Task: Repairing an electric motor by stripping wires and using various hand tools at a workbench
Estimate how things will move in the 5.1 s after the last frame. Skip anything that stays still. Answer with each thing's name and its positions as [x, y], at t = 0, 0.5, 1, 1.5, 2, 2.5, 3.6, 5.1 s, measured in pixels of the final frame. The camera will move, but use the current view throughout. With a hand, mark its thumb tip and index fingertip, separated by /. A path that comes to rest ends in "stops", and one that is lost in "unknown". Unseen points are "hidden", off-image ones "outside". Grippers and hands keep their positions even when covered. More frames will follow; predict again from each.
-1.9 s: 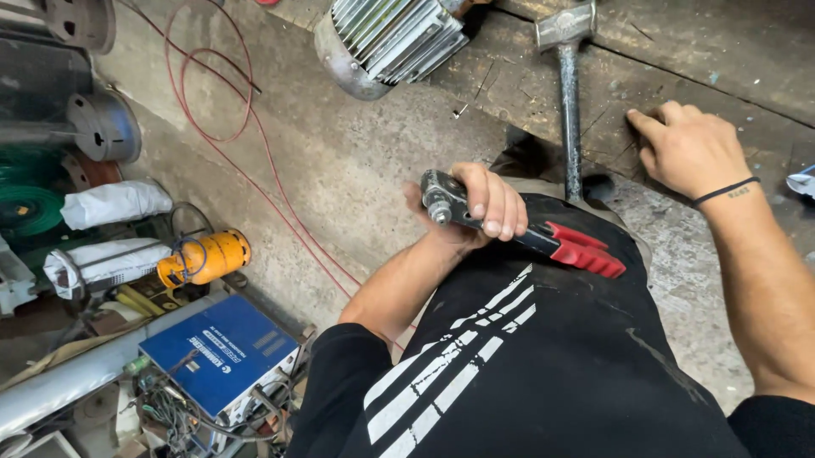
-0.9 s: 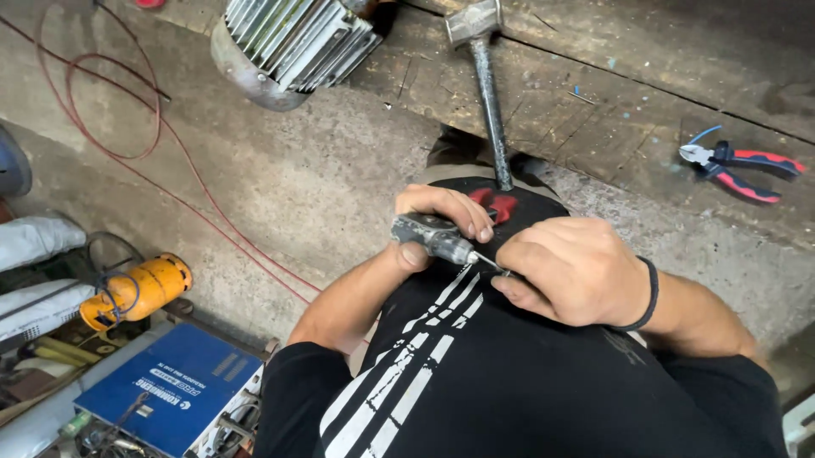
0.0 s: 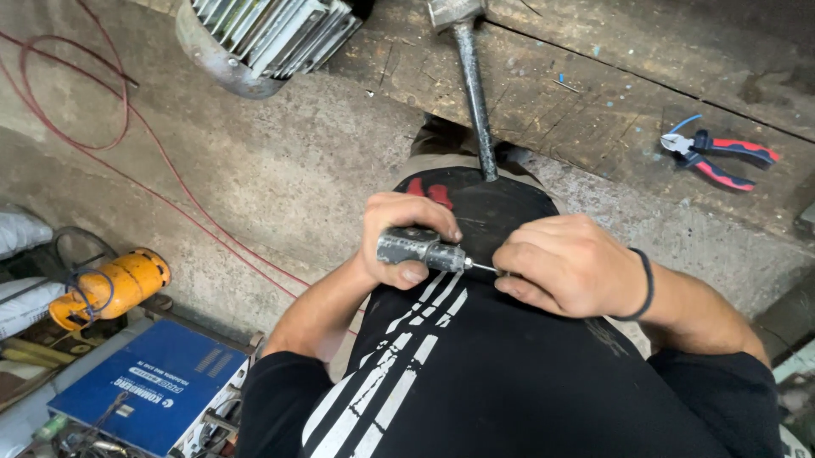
hand rivet gun with red handles: [420, 243] [423, 241] [422, 238] [418, 235] [415, 234] [424, 233] [428, 235] [440, 258]
silver blind rivet: [486, 268] [566, 113] hidden hidden hidden [572, 116] stops
thin metal rivet pin: [567, 87] [567, 87] hidden hidden hidden [519, 206] [479, 234] hidden
small metal rivet gun nozzle: [467, 263] [470, 256] [471, 248] [464, 238] [462, 236] [469, 234] [475, 232] [490, 266]
left hand: [422, 287]/[450, 239] [435, 279]/[448, 240] [434, 262]/[448, 231] [429, 250]/[441, 225] [425, 251]/[438, 225] [440, 254]/[448, 221] [451, 250]/[449, 218] [467, 302]/[467, 256]
right hand: [506, 280]/[494, 264] [569, 121]/[574, 108] [571, 81]/[581, 79] [565, 89]/[575, 85] [547, 94]/[573, 80] [530, 211]/[521, 197] [503, 234]/[497, 231] [495, 266]/[497, 258]

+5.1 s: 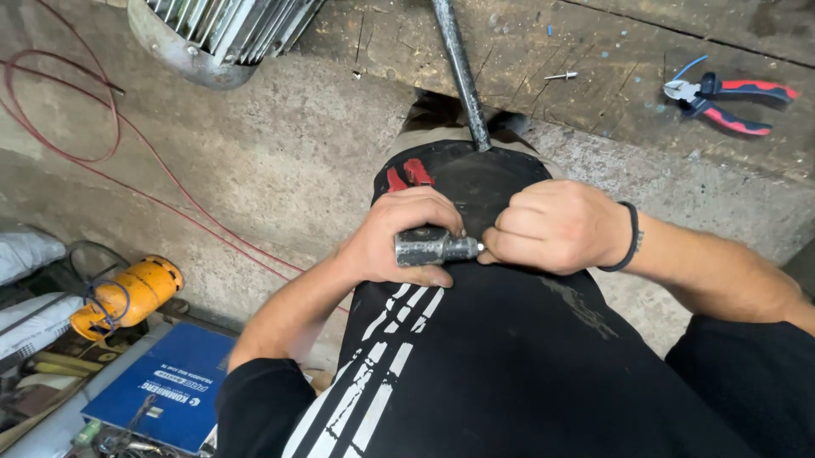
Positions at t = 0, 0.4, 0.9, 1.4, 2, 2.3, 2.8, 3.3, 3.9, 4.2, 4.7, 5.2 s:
hand rivet gun with red handles: [427, 243] [419, 243] [424, 252] [417, 253] [425, 148] [545, 111] [613, 152] [634, 216] [622, 219] [700, 189] [605, 109] [563, 81]
thin metal rivet pin: hidden [486, 241] [486, 255] [481, 252] [450, 85] [561, 14] [572, 79] [586, 160] hidden hidden hidden hidden
small metal rivet gun nozzle: [480, 247] [471, 242] [475, 255] [467, 251] [442, 101] [552, 37] [577, 106] [597, 162] [567, 216] [700, 152] [636, 16] outside
left hand: [458, 287]/[456, 238] [447, 289]/[449, 236] [446, 306]/[453, 246] [442, 303]/[447, 244] [454, 188]/[434, 126] [545, 154]/[527, 68] [530, 186]/[540, 170] [594, 173]/[619, 148] [579, 249]/[539, 234] [453, 182]/[445, 198] [528, 160]/[523, 157] [464, 154]/[468, 140]
right hand: [485, 246]/[488, 237] [499, 238]/[493, 228] [490, 247]/[492, 240] [489, 249]/[493, 239] [460, 208]/[479, 101] [534, 162]/[555, 127] [577, 196]/[580, 196] [577, 264]/[563, 234] [594, 251]/[585, 227] [691, 199]/[663, 196] [584, 135]/[579, 138] [606, 103]/[587, 108]

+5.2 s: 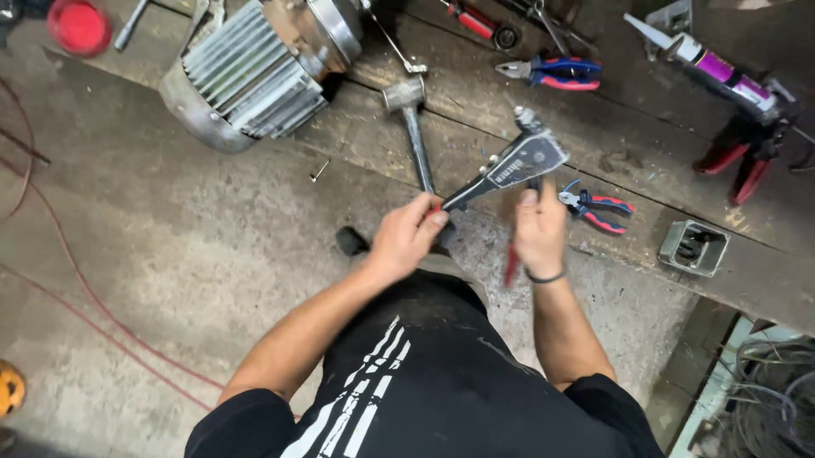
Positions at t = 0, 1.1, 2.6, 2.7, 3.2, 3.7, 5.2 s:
hand rivet gun with red handles: [509, 173] [351, 133] [355, 198] [352, 205] [307, 184] [305, 210] [404, 231]
blue and red combination pliers: [550, 73] [550, 73] [550, 73] [550, 73] [550, 73] [550, 73] [498, 188]
small metal rivet gun nozzle: [518, 112] hidden hidden hidden hidden [350, 157] [436, 196]
left hand: [443, 215]/[443, 208] [273, 163]/[289, 166] [355, 210]/[381, 219] [350, 208]/[378, 220] [303, 181]/[341, 196] [331, 231]/[340, 215] [416, 237]/[414, 237]
right hand: [537, 190]/[523, 195] [374, 245]/[378, 215] [290, 309]/[285, 277] [285, 332]/[284, 287] [262, 319]/[256, 271] [301, 243]/[317, 188] [525, 207]/[498, 207]

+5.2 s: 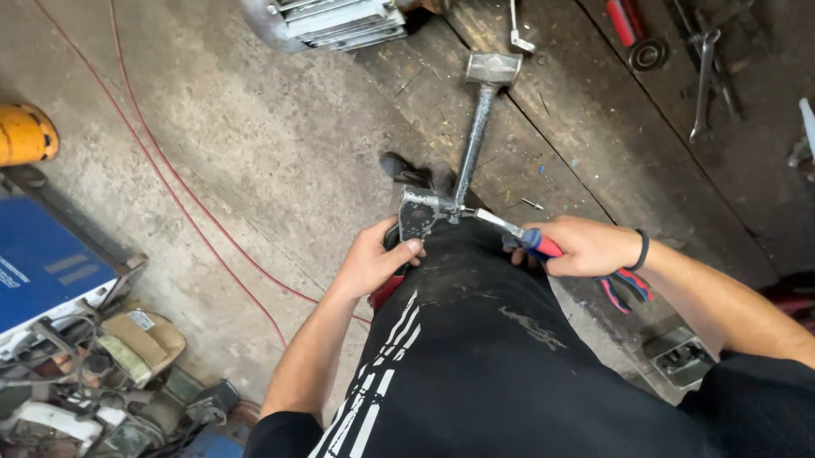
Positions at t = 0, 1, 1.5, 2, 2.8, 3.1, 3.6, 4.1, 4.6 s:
hand rivet gun with red handles: [411, 229] [406, 301] [402, 331] [265, 284] [405, 225] [476, 256] [524, 235] [549, 229] [559, 229]
thin metal rivet pin: hidden [462, 298] [471, 322] hidden hidden hidden hidden [600, 223] [596, 225]
blue and red combination pliers: [525, 237] [521, 287] [536, 307] [557, 249] [586, 169] [606, 167] stops
small metal rivet gun nozzle: [461, 210] [450, 295] [452, 319] [442, 274] [425, 203] [521, 246] [571, 233] [590, 224] [610, 225]
left hand: [420, 243]/[419, 238] [435, 311]/[428, 287] [405, 300]/[426, 301] [286, 282]/[275, 251] [423, 237]/[415, 200] [504, 283]/[508, 239] [546, 259]/[551, 228] [574, 251]/[572, 220] [585, 253]/[581, 221]
right hand: [540, 270]/[515, 252] [553, 276]/[550, 269] [583, 307]/[572, 291] unknown

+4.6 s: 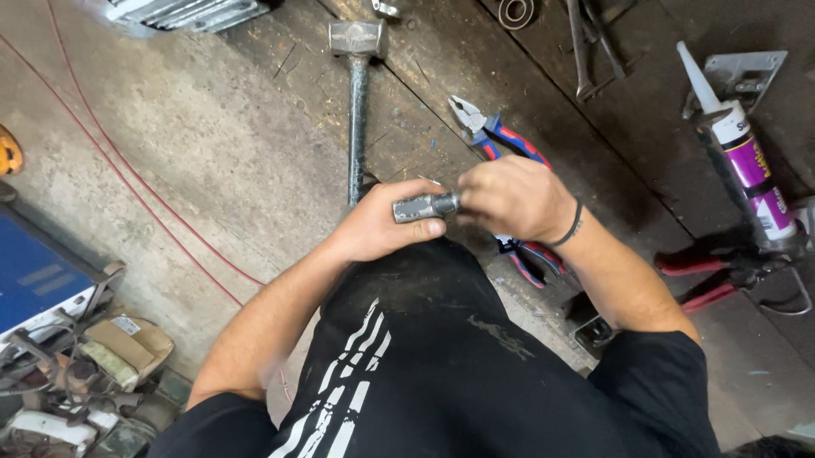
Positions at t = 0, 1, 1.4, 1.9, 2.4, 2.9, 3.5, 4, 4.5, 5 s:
hand rivet gun with red handles: [422, 207] [400, 212] [375, 237] [345, 231] [348, 227] [422, 160] [424, 167] [423, 190] [413, 259] [347, 218]
thin metal rivet pin: [456, 201] [449, 207] hidden hidden hidden [473, 112] [486, 136] [499, 159] hidden hidden
small metal rivet gun nozzle: [461, 200] [494, 179] hidden hidden hidden hidden hidden hidden hidden hidden
left hand: [445, 230]/[448, 198] [424, 239]/[429, 205] [358, 265]/[401, 238] [269, 226]/[335, 229] [281, 213]/[347, 219] [414, 190]/[414, 189] [403, 178]/[417, 185] [373, 195]/[401, 139] [431, 259]/[480, 193] [297, 153]/[329, 117]
right hand: [468, 224]/[461, 194] [494, 183]/[492, 169] [452, 173]/[454, 168] [452, 187]/[455, 170] [412, 227]/[406, 201] [419, 206]/[439, 218] [420, 235]/[428, 256] [401, 255]/[419, 241] [381, 274]/[392, 254] [412, 195]/[424, 181]

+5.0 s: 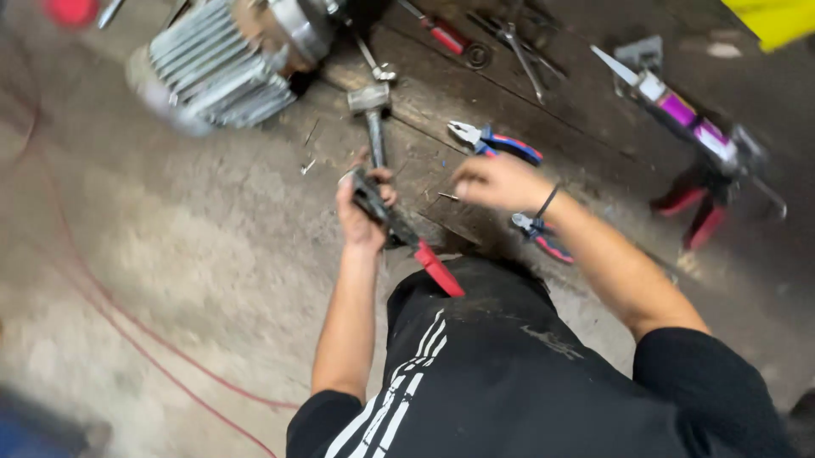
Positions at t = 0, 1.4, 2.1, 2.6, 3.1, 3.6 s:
hand rivet gun with red handles: [397, 229] [514, 211] [536, 204] stops
red and blue side cutters: [540, 237] [579, 214] [710, 195] stops
red-handled screwdriver: [439, 32] hidden [698, 248] [687, 260] stops
left hand: [351, 178]/[366, 152] [511, 160]/[512, 136] [538, 175]/[528, 155] [544, 172]/[534, 153] stops
right hand: [450, 189]/[453, 181] [574, 224]/[594, 214] [652, 267]/[654, 232] [643, 279]/[645, 249] [646, 276]/[648, 246] [647, 278]/[652, 248]

